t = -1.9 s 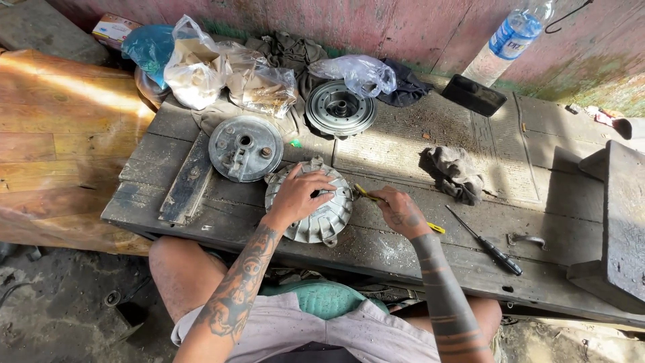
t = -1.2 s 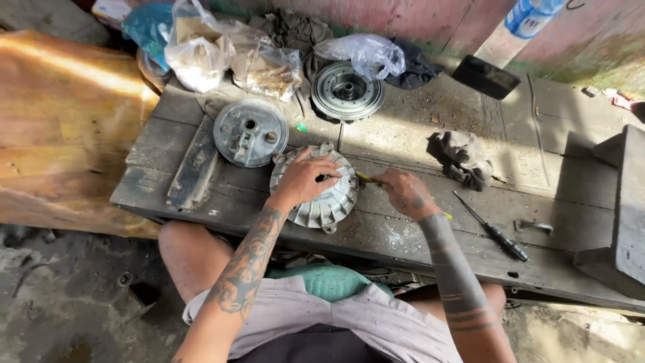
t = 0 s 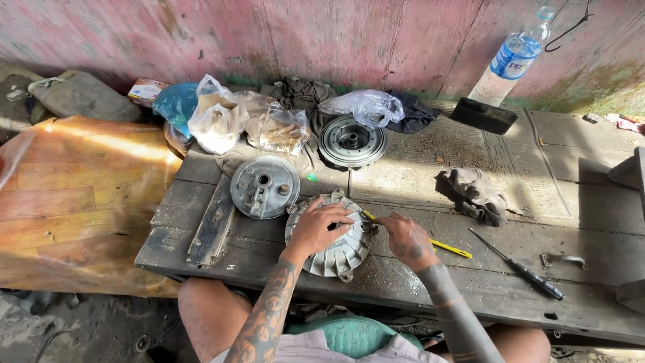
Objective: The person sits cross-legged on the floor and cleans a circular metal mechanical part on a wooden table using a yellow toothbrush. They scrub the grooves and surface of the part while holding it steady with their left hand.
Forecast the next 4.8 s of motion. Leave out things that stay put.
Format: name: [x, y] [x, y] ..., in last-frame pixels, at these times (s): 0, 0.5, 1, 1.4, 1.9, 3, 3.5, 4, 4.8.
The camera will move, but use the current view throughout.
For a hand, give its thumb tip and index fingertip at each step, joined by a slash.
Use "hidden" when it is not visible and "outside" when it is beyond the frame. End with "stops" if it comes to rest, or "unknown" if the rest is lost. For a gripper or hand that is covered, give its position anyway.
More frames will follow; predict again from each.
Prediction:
yellow toothbrush-style brush: [387, 225] [391, 227] [394, 229] [392, 232] [396, 260] [382, 220] [399, 226] [383, 217] [383, 212]
left hand: [352, 224]/[350, 224] [352, 225]/[352, 223] [351, 224]/[352, 221] [353, 224]/[344, 208] [352, 223]/[335, 204] [348, 221]/[339, 205] stops
right hand: [391, 231]/[377, 224] [392, 232]/[378, 223] [394, 231]/[380, 224] [391, 238]/[378, 227] [395, 271]/[385, 252] [389, 225]/[376, 211] [399, 232]/[389, 220] [379, 225]/[375, 211] [378, 218]/[370, 206]

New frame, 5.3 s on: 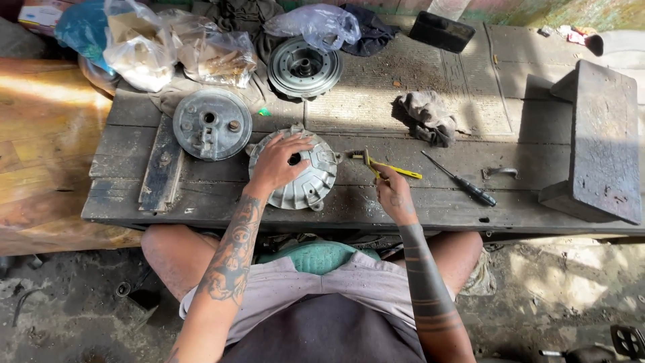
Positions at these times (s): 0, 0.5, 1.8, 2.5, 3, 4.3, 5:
yellow toothbrush-style brush: [379, 176] [366, 166] [363, 188] [364, 183] [361, 197] [355, 202] [345, 155]
right hand: [380, 180]/[373, 166] [365, 172]/[356, 166] [365, 190]/[353, 178] [364, 195]/[353, 181] [364, 197]/[355, 188] [353, 210]/[343, 194] [344, 166]/[339, 148]

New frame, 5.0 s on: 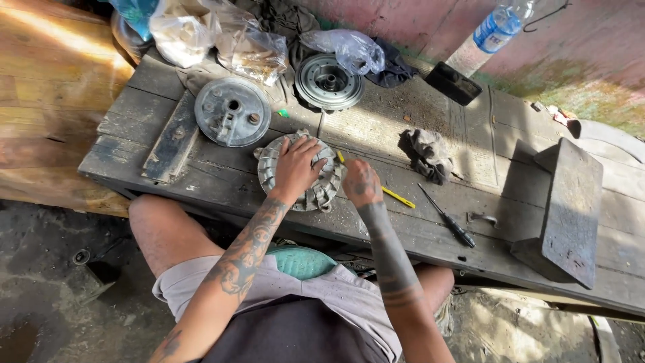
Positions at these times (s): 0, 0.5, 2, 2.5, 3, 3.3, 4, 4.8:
yellow toothbrush-style brush: [351, 169] [355, 171] [359, 175] [359, 175] [375, 189] [372, 185] [377, 214] [355, 164]
left hand: [328, 158]/[321, 145] [323, 156]/[323, 146] [320, 154]/[323, 146] [320, 153]/[323, 145] [322, 154]/[331, 155] [320, 154]/[330, 155] [330, 156]/[313, 132] [320, 158]/[326, 151]
right hand: [348, 180]/[347, 162] [351, 186]/[350, 167] [354, 180]/[346, 169] [356, 181]/[347, 170] [374, 195]/[366, 183] [372, 195]/[362, 185] [378, 218]/[369, 205] [355, 175]/[351, 160]

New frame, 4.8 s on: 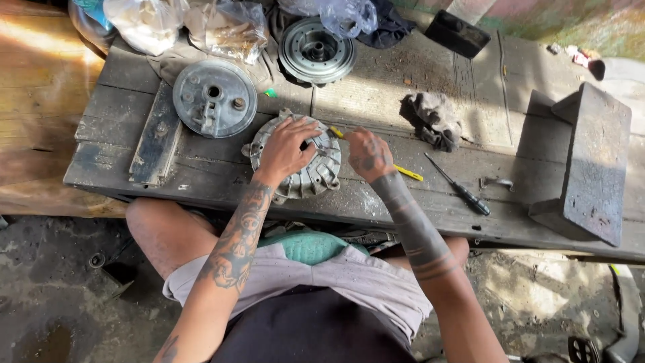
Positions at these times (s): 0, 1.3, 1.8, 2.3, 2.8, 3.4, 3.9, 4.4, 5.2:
yellow toothbrush-style brush: [354, 142] [349, 146] [350, 153] [383, 171] [360, 176] [366, 193] [387, 179] [378, 176] [445, 178]
left hand: [314, 142]/[320, 133] [314, 143]/[322, 133] [314, 143]/[322, 133] [312, 136]/[325, 132] [308, 132]/[317, 121] [308, 129]/[318, 120] [308, 130]/[318, 120] [308, 130]/[320, 121] [312, 183]/[278, 137]
right hand: [355, 153]/[349, 138] [346, 152]/[342, 138] [343, 163]/[342, 145] [382, 177]/[375, 162] [359, 182]/[351, 175] [365, 199]/[355, 188] [378, 178]/[368, 173] [374, 181]/[361, 176] [389, 172]/[393, 160]

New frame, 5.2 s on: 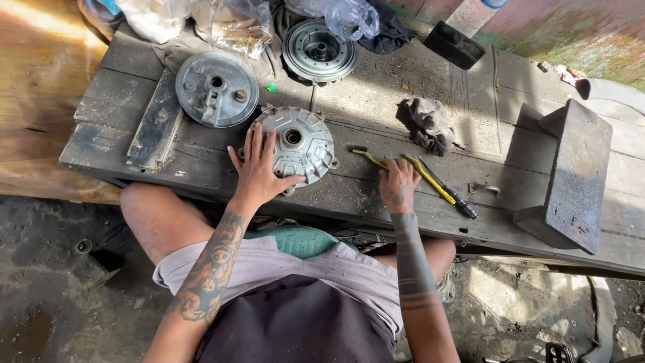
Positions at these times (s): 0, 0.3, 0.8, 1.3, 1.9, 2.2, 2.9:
yellow toothbrush-style brush with dark bristles: [382, 164] [363, 156] [348, 145] [365, 139] [358, 156] [364, 161] [378, 169]
right hand: [380, 174]/[384, 163] [364, 160]/[363, 157] [341, 153]/[348, 146] [356, 147]/[363, 142] [353, 162]/[354, 154] [359, 165]/[361, 158] [366, 168]/[370, 166]

